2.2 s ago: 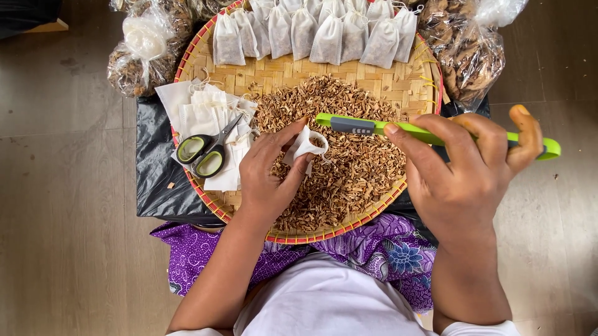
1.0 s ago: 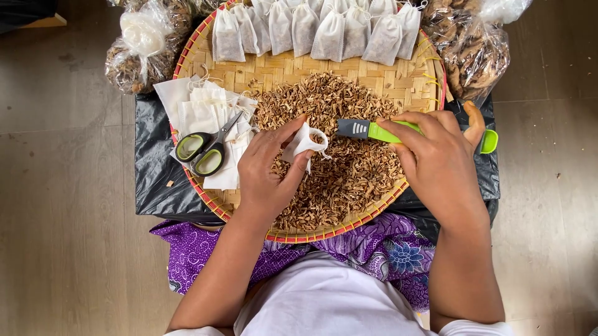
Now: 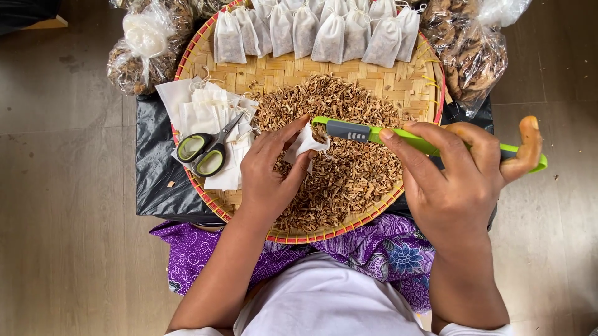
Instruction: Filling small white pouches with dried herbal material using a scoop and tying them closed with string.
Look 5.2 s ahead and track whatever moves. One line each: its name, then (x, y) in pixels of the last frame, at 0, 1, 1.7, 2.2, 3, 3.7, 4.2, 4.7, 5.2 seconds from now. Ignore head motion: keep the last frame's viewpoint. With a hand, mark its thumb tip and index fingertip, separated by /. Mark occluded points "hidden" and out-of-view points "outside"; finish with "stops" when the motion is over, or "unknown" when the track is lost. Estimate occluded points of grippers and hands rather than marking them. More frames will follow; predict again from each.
green and gray measuring scoop: (426, 144) (382, 147) (379, 146) (379, 146) (377, 144) (404, 164) (421, 163) (411, 164) (379, 157)
small white drawstring pouch: (309, 142) (310, 147) (322, 152) (324, 151) (291, 138) (300, 141) stops
left hand: (308, 155)/(304, 119) (311, 159)/(304, 124) (309, 159)/(307, 140) (312, 164)/(304, 162) (289, 149)/(277, 145) (295, 152)/(285, 149) stops
right hand: (398, 134)/(386, 134) (356, 157)/(362, 126) (335, 153)/(341, 149) (349, 149)/(349, 146) (367, 157)/(362, 130) (390, 176)/(375, 155) (401, 171)/(387, 156) (392, 176)/(376, 160) (368, 170)/(353, 151)

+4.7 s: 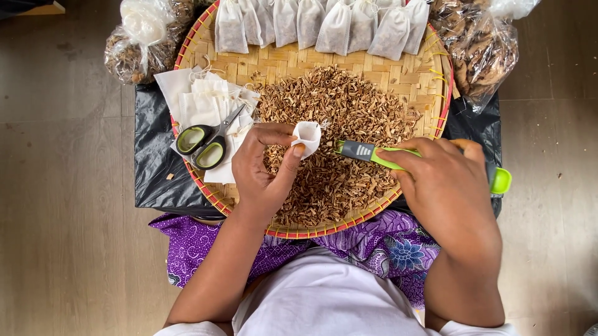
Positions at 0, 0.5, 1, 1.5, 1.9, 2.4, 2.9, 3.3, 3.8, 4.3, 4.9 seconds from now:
green and gray measuring scoop: (419, 162) (386, 155) (418, 148) (425, 146) (439, 145) (439, 146) (411, 131) (393, 144) (418, 145) (425, 142) (436, 147)
small white drawstring pouch: (306, 137) (305, 137) (312, 133) (318, 138) (318, 138) (318, 138) (312, 134) (312, 135) (315, 136) (320, 140) (318, 144)
left hand: (302, 148)/(290, 147) (301, 149)/(290, 146) (305, 145)/(299, 141) (312, 149)/(306, 144) (313, 149)/(306, 144) (313, 149)/(305, 143) (307, 147)/(299, 144) (307, 147)/(297, 143) (309, 148)/(301, 143) (314, 152)/(306, 146) (312, 153)/(305, 146)
right hand: (398, 174)/(383, 157) (374, 167)/(359, 148) (402, 160)/(395, 137) (405, 153)/(400, 129) (410, 140)/(397, 136) (409, 134)/(397, 140) (392, 135)/(381, 117) (380, 158)/(368, 135) (404, 157)/(395, 127) (404, 150)/(397, 133) (401, 137)/(391, 142)

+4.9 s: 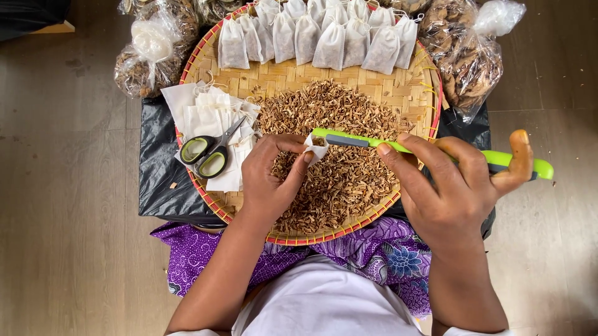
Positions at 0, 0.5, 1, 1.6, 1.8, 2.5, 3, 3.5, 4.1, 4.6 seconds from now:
green and gray measuring scoop: (430, 152) (370, 145) (368, 140) stops
small white drawstring pouch: (316, 149) (322, 156) (327, 159) (331, 163) (331, 162) (336, 171) (347, 166) (436, 189) (411, 182) (354, 176)
left hand: (310, 158)/(303, 152) (311, 162)/(308, 158) (318, 169)/(310, 164) (320, 174)/(314, 167) (321, 173)/(313, 168) (324, 180)/(322, 173) (336, 176)/(328, 169) (423, 194)/(421, 189) (397, 185)/(398, 182) (340, 178)/(339, 176)
right hand: (394, 142)/(385, 146) (357, 153)/(352, 133) (353, 155)/(350, 140) (349, 147)/(355, 148) (374, 138)/(383, 139) (357, 157)/(359, 157) (449, 137)/(456, 132) (486, 143)/(487, 145) (448, 166)/(437, 150) (373, 170)/(371, 168)

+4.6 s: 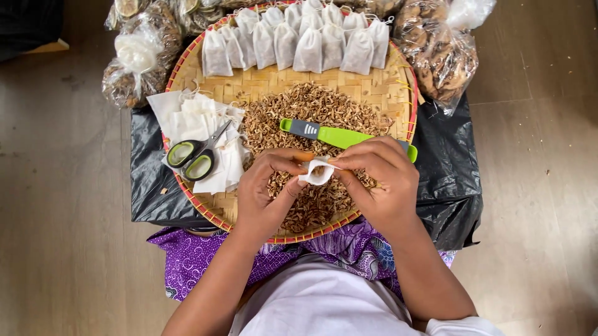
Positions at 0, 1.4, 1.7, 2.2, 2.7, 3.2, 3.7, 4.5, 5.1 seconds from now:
green and gray measuring scoop: (348, 139) (376, 116) (355, 132) (369, 139) (377, 139) (388, 143) (357, 143) (343, 140) (381, 115)
small white drawstring pouch: (318, 172) (256, 143) (259, 148) (272, 149) (279, 152) (279, 153) (278, 155) (276, 160) (258, 155)
left hand: (305, 174)/(305, 173) (249, 147)/(247, 145) (255, 153)/(251, 152) (265, 157)/(261, 155) (274, 162)/(266, 157) (274, 164)/(266, 157) (267, 160)/(267, 158) (261, 167)/(264, 162) (251, 160)/(244, 159)
right hand: (335, 166)/(333, 164) (364, 117)/(344, 106) (347, 137)/(327, 127) (358, 151)/(347, 128) (370, 142)/(349, 132) (362, 134)/(348, 142) (349, 153)/(340, 130) (304, 164)/(306, 157) (369, 115)/(366, 100)

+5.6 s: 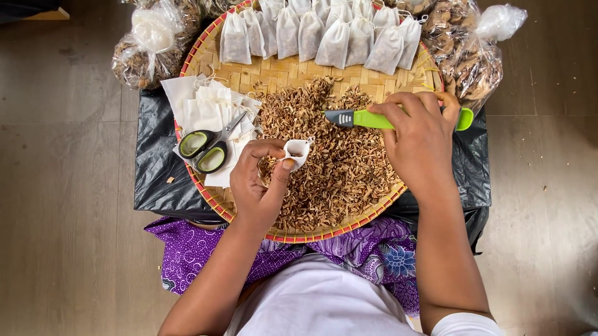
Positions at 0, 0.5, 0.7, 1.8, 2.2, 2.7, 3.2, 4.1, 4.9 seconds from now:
green and gray measuring scoop: (392, 119) (397, 135) (404, 136) (441, 122) (432, 122) (403, 137) (410, 141) (423, 143) (382, 140)
small white drawstring pouch: (296, 153) (297, 150) (304, 149) (301, 150) (303, 150) (304, 150) (307, 152) (308, 156) (333, 145)
left hand: (287, 159)/(281, 155) (291, 154)/(285, 152) (297, 158)/(289, 152) (296, 158)/(288, 153) (297, 159)/(290, 153) (299, 159)/(291, 152) (301, 161)/(294, 154) (302, 162)/(295, 155) (325, 152)/(322, 144)
right hand: (379, 118)/(373, 112) (384, 146)/(382, 127) (394, 153)/(392, 122) (430, 122)/(417, 111) (415, 126)/(407, 104) (392, 144)/(384, 125) (400, 154)/(399, 127) (404, 128)/(395, 139) (359, 158)/(343, 133)

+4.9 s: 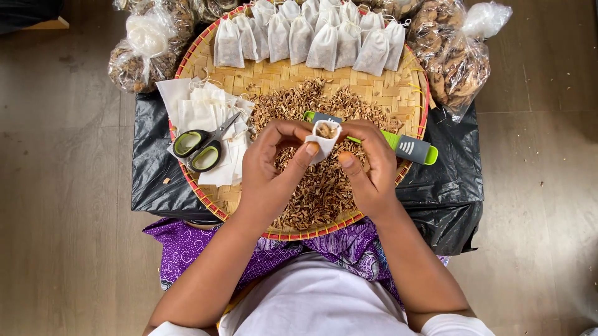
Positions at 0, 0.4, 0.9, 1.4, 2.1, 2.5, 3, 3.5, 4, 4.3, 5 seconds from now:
small white drawstring pouch: (322, 140) (328, 131) (324, 133) (320, 138) (310, 150) (302, 152) (294, 155) (291, 153) (293, 155) (296, 157) (302, 153)
left hand: (314, 146)/(311, 139) (315, 133)/(316, 127) (306, 132)/(306, 130) (301, 137)/(305, 138) (304, 145)/(309, 142) (316, 150)/(312, 134) (306, 146)/(305, 142) (296, 143)/(299, 140) (297, 142)/(301, 141) (304, 145)/(305, 146) (293, 140)/(298, 142)
right hand: (347, 152)/(333, 129) (350, 124)/(344, 127) (348, 127)/(344, 127) (338, 132)/(337, 133) (320, 144)/(324, 143) (322, 141)/(323, 143) (326, 137)/(327, 138) (337, 127)/(334, 127) (323, 139)/(321, 132) (319, 141)/(319, 139) (308, 158)/(309, 156)

